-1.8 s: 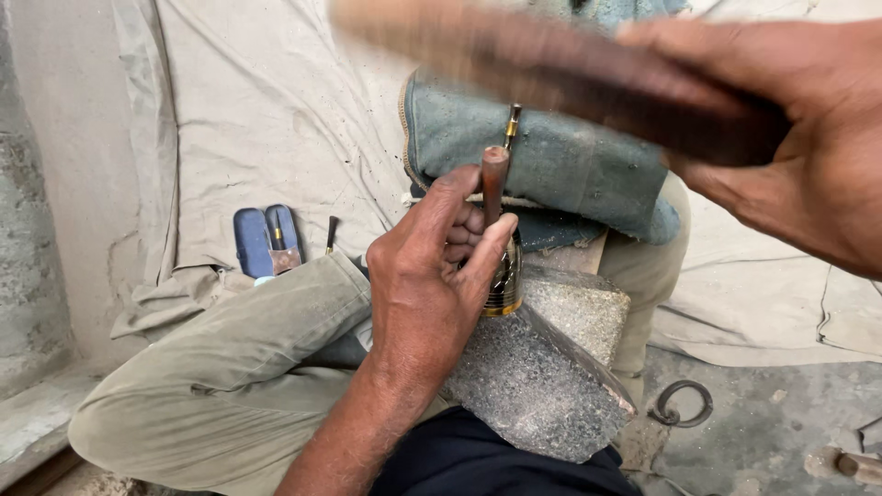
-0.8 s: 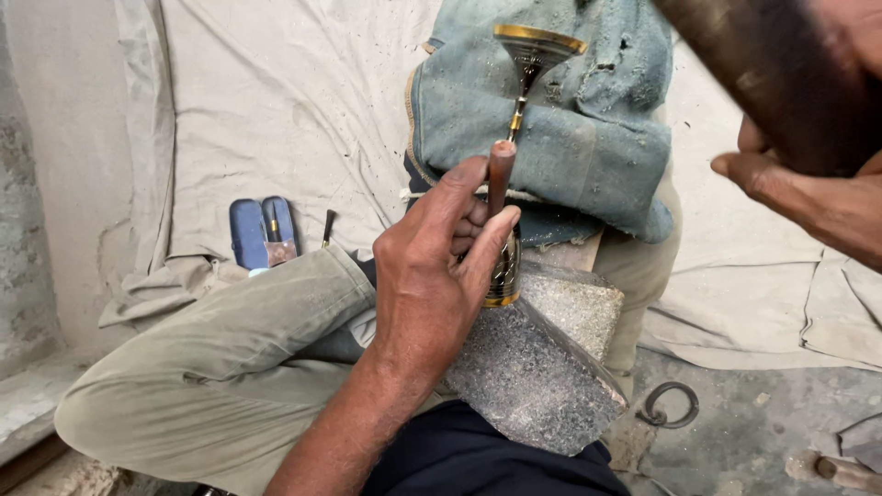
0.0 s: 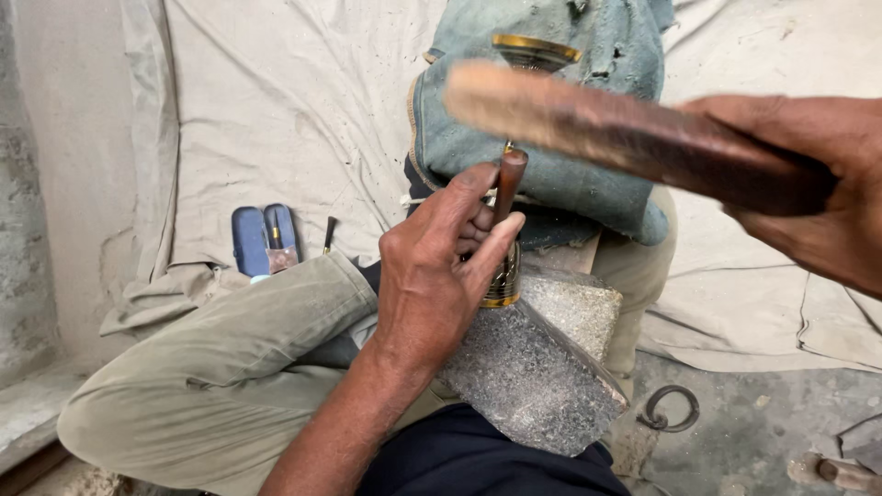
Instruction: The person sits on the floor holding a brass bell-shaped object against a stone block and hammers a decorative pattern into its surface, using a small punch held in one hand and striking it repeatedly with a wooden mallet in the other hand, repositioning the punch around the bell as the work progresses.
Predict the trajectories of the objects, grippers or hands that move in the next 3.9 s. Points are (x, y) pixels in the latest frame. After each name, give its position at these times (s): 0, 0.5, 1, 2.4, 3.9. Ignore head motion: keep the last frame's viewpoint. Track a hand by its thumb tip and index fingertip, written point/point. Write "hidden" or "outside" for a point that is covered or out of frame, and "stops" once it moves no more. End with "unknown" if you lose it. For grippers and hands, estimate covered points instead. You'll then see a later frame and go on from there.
wooden mallet: (641, 138) (676, 131) (681, 154) (748, 197) (718, 61)
small brown engraving punch: (507, 187) (511, 192) (520, 193) (444, 223) (462, 208)
left hand: (519, 225)/(503, 161) (518, 229)/(504, 165) (519, 236)/(512, 168) (455, 262)/(448, 195) (459, 254)/(458, 187)
right hand: (720, 202)/(693, 143) (740, 230)/(718, 151) (725, 239)/(715, 175) (661, 263)/(691, 218) (714, 217)/(700, 173)

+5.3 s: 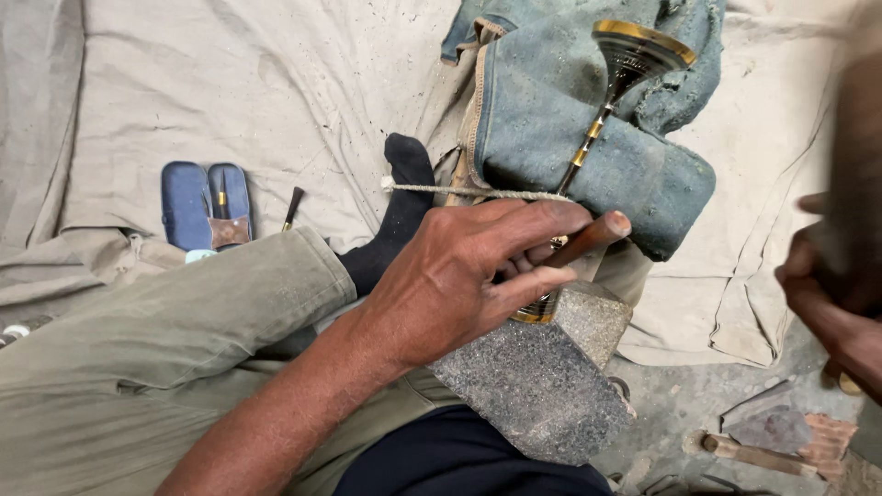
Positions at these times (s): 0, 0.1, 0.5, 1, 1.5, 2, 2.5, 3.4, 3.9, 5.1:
wooden mallet: (857, 186) (755, 232) (864, 172) (875, 245) outside (825, 320) (741, 184) (685, 207) (694, 210) (731, 237)
small brown engraving punch: (583, 242) (586, 241) (582, 238) (584, 243) (538, 208) (582, 239) (608, 248) (612, 258) (612, 257) (606, 253)
left hand: (567, 289)/(584, 224) (567, 285)/(584, 221) (562, 287)/(580, 217) (566, 287)/(581, 219) (551, 257)/(549, 187) (584, 286)/(588, 215) (604, 286)/(615, 221) (608, 293)/(618, 227) (603, 298)/(616, 230) (591, 298)/(605, 230)
right hand: (772, 273)/(774, 245) (773, 271)/(775, 243) (790, 285)/(794, 255) (805, 279)/(823, 241) (792, 290)/(824, 248) (787, 290)/(797, 263) (790, 268)/(781, 198) (758, 290)/(745, 203) (753, 294)/(749, 190) (740, 298)/(761, 234)

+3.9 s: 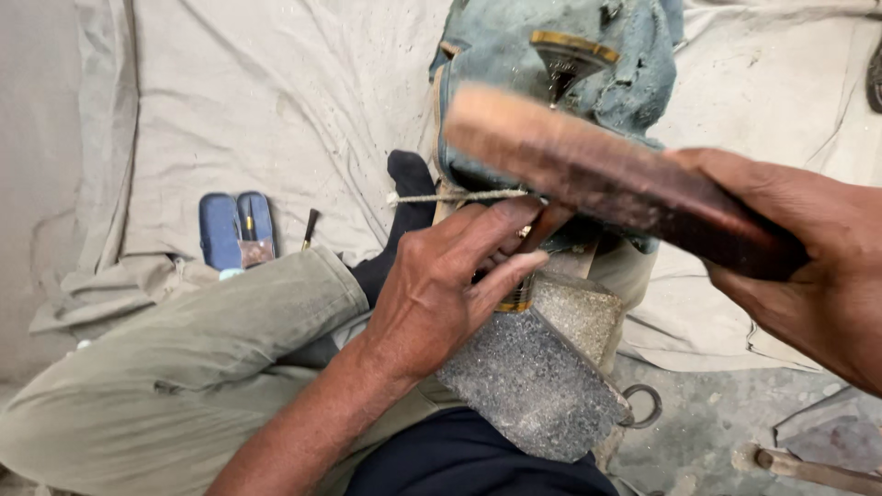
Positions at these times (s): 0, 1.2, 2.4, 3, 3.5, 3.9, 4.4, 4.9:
wooden mallet: (627, 182) (689, 210) (648, 158) (720, 144) (848, 146) (764, 183) (753, 183) (787, 165)
left hand: (543, 268)/(541, 203) (535, 271)/(538, 206) (531, 272)/(537, 203) stops
right hand: (696, 258)/(668, 156) (706, 271)/(717, 204) (698, 256)/(675, 176) (711, 254)/(724, 207) (748, 282)/(742, 222) (747, 287)/(735, 218) (759, 285)/(760, 255) (759, 293)/(758, 223)

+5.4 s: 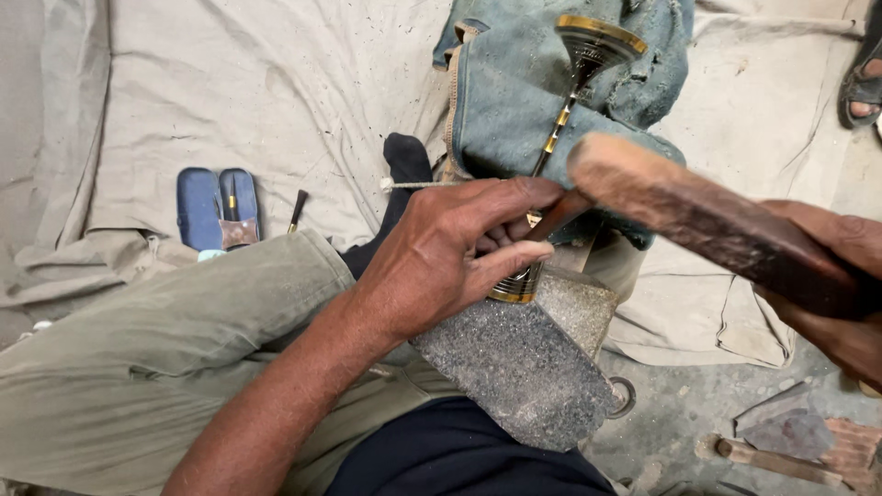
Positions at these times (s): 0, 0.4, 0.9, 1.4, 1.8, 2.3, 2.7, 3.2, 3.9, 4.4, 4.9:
wooden mallet: (724, 227) (773, 199) (715, 225) (813, 318) (788, 161) (823, 287) (811, 201) (795, 181) (792, 151) (691, 185) (811, 145)
small brown engraving punch: (557, 218) (559, 215) (552, 218) (553, 219) (566, 225) (567, 222) (495, 167) (578, 201) (594, 211) stops
left hand: (539, 262)/(556, 198) (541, 261)/(560, 196) (534, 263)/(550, 198) (546, 272)/(558, 203) (553, 270)/(570, 209) (551, 267)/(560, 203) (525, 215)/(515, 141) (571, 251)/(589, 178) (585, 257)/(607, 184) (579, 258)/(602, 184) (576, 253)/(596, 183)
right hand: (742, 284)/(749, 220) (748, 287)/(758, 253) (747, 282)/(762, 255) (767, 282)/(794, 288) (717, 277)/(753, 249) (777, 240)/(799, 221) (741, 243)/(756, 223) (707, 283)/(724, 245) (758, 247)/(764, 200) (734, 256)/(732, 208) (722, 229)/(734, 178)

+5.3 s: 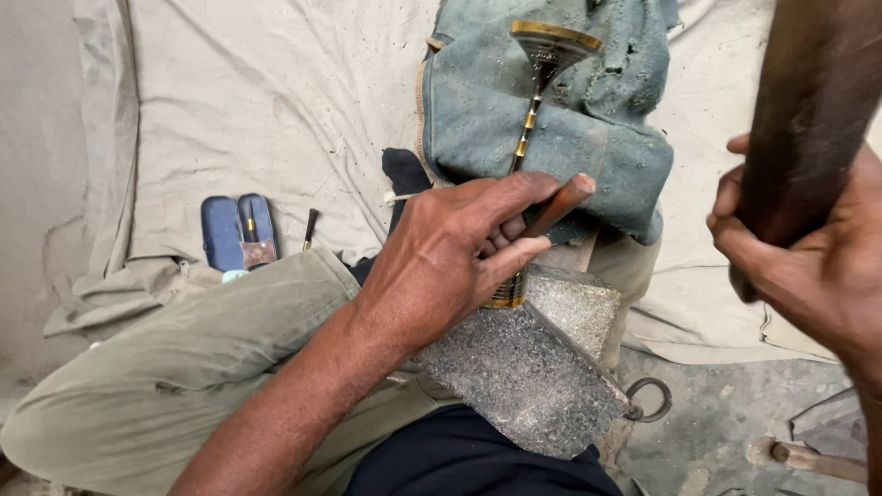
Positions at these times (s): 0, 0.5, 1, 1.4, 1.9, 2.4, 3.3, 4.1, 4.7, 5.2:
wooden mallet: (806, 124) (816, 219) (837, 153) (829, 225) (785, 122) (809, 119) (819, 113) (820, 212) (696, 142) (720, 192)
small brown engraving punch: (557, 207) (553, 203) (550, 208) (546, 202) (545, 197) (547, 198) (545, 197) (524, 177) (553, 187) (557, 193)
left hand: (542, 254)/(558, 181) (540, 249)/(549, 177) (541, 255)/(553, 182) (536, 254)/(543, 179) (538, 248)/(543, 175) (541, 251)/(545, 179) (539, 245)/(545, 176) (525, 229)/(530, 156) (540, 241)/(557, 165) (540, 243)/(559, 167)
right hand: (709, 214)/(719, 162) (758, 220)/(786, 164) (766, 230)/(788, 162) (755, 227)/(786, 171) (749, 220)/(756, 173) (754, 228)/(771, 177) (767, 215)/(790, 158) (767, 214)/(827, 147) (727, 236)/(735, 137) (750, 263)/(748, 186)

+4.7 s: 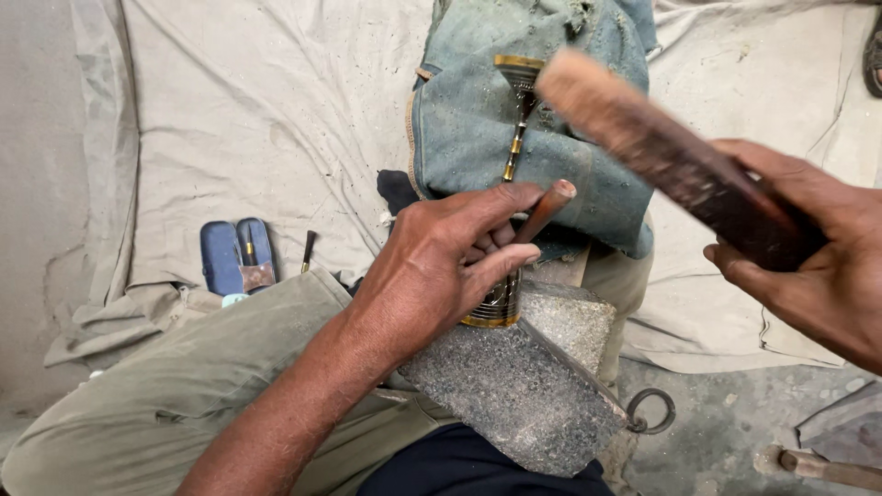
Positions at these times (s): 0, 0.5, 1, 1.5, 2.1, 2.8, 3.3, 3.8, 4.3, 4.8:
wooden mallet: (682, 163) (709, 209) (816, 164) (736, 199) (757, 194) (757, 145) (710, 200) (747, 192) (845, 290) (717, 73)
small brown engraving punch: (543, 214) (547, 219) (549, 215) (544, 214) (541, 226) (559, 198) (562, 202) (564, 206) (493, 190) (498, 189)
left hand: (533, 266)/(546, 193) (533, 268)/(548, 194) (535, 263)/(551, 193) (531, 263)/(544, 196) (530, 266)/(544, 197) (551, 246)/(569, 176) (547, 256)/(567, 186) (548, 252)/(568, 184) (508, 237)/(487, 187) (512, 232)/(490, 171)
right hand: (718, 253)/(719, 157) (742, 278)/(736, 203) (732, 270)/(746, 227) (722, 273)/(714, 206) (734, 286)/(735, 233) (743, 252)/(751, 181) (741, 272)/(749, 221) (744, 290)/(759, 220) (776, 232)/(791, 225) (705, 165)/(678, 56)

